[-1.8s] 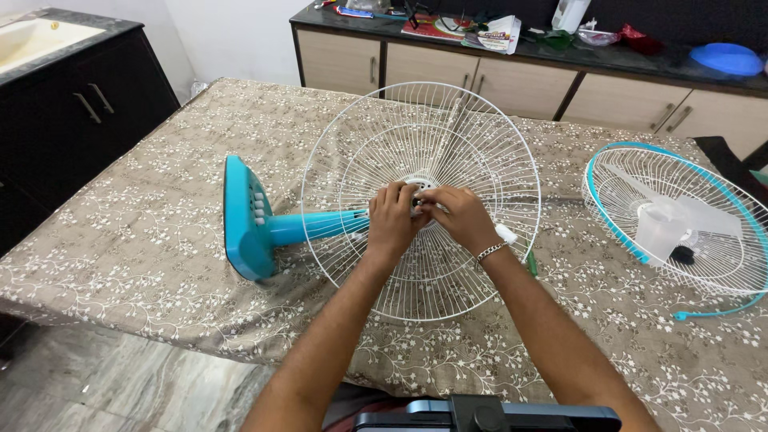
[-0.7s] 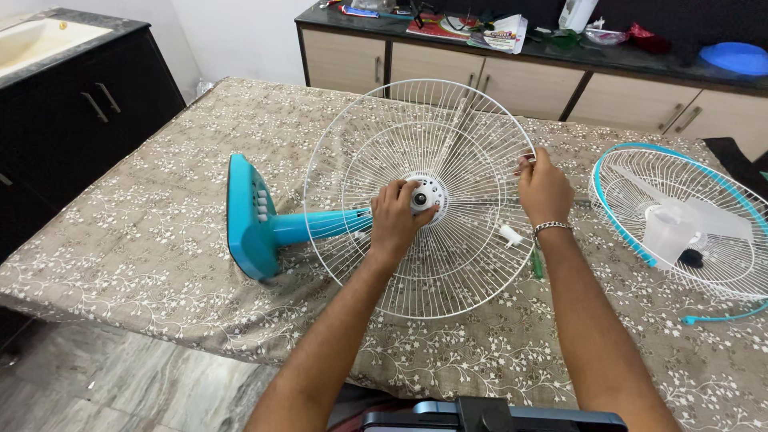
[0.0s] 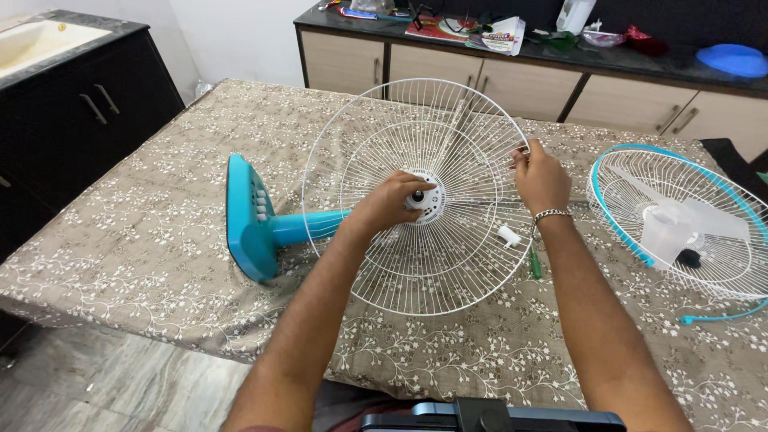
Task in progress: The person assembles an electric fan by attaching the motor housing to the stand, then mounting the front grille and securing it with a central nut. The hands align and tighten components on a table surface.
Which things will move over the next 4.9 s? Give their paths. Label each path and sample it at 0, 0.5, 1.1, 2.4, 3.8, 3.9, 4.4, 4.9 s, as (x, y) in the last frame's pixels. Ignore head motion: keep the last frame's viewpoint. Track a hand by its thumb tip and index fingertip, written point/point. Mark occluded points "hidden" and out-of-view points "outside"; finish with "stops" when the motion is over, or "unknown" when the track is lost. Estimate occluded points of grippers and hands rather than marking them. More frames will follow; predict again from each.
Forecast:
teal table fan body: (280, 226) (280, 226) (280, 226) (280, 226) (280, 226) (280, 226) (280, 226) (259, 219)
left hand: (418, 219)/(435, 187) (432, 208)/(405, 166) (438, 197)/(403, 173) (438, 194)/(400, 171) (435, 194)/(408, 174) (434, 198)/(412, 174) (424, 214)/(430, 173) (404, 207)/(431, 183)

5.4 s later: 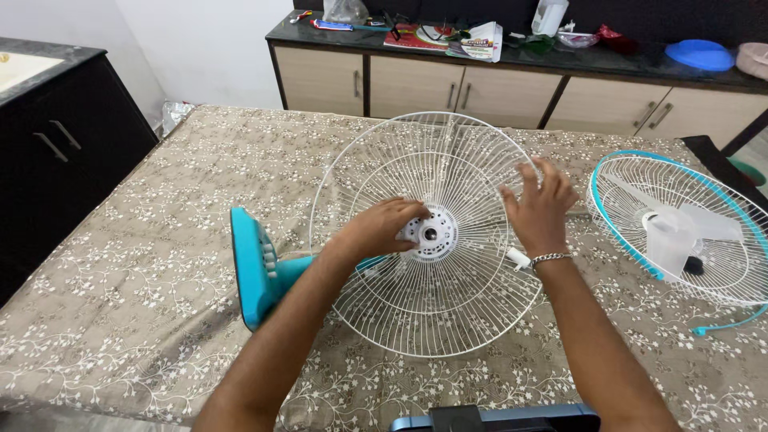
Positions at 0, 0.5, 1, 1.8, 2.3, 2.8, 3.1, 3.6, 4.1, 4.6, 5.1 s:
white wire fan grille: (430, 234) (438, 229) (442, 229) (442, 234) (441, 235) (441, 236) stops
teal table fan body: (282, 274) (291, 263) (290, 255) (291, 262) (289, 262) (290, 264) (290, 264) (286, 254) (281, 247) (284, 258) (282, 251)
white plastic lock nut: (415, 229) (426, 228) (423, 231) (429, 237) (432, 239) (432, 240) (435, 240) stops
left hand: (416, 249)/(429, 215) (429, 245)/(430, 211) (428, 251)/(429, 217) (429, 259)/(434, 217) (450, 246)/(435, 220) (445, 260)/(448, 226) (437, 262)/(450, 237) (436, 265)/(450, 229) (332, 225)/(307, 206) (320, 235)/(332, 225) (303, 249)/(335, 246)
right hand: (502, 190)/(519, 170) (435, 241)/(438, 230) (435, 237)/(433, 235) (438, 241)/(433, 239) (438, 242)/(435, 239) (437, 245)/(435, 243) (441, 246)/(440, 243) (442, 250)/(443, 243) (507, 233)/(540, 210) (551, 243)/(545, 240) (669, 230)/(719, 228)

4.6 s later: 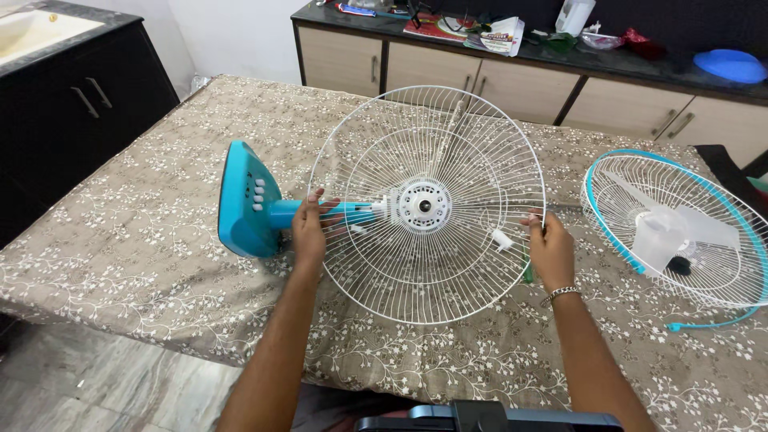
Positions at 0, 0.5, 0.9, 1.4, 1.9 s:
teal table fan body: (274, 210) (275, 208) (276, 210) (274, 213) (255, 212)
translucent three-blade fan propeller: (672, 226) (672, 226) (671, 229) (693, 210) (549, 124)
left hand: (310, 195)/(324, 188) (295, 208)/(326, 210) (312, 217)/(329, 226) (295, 219)/(309, 232) (309, 166)/(304, 161)
right hand: (533, 220)/(528, 218) (653, 218)/(703, 219) (635, 247)/(682, 263) (682, 211)/(693, 216) (591, 194)/(590, 188)

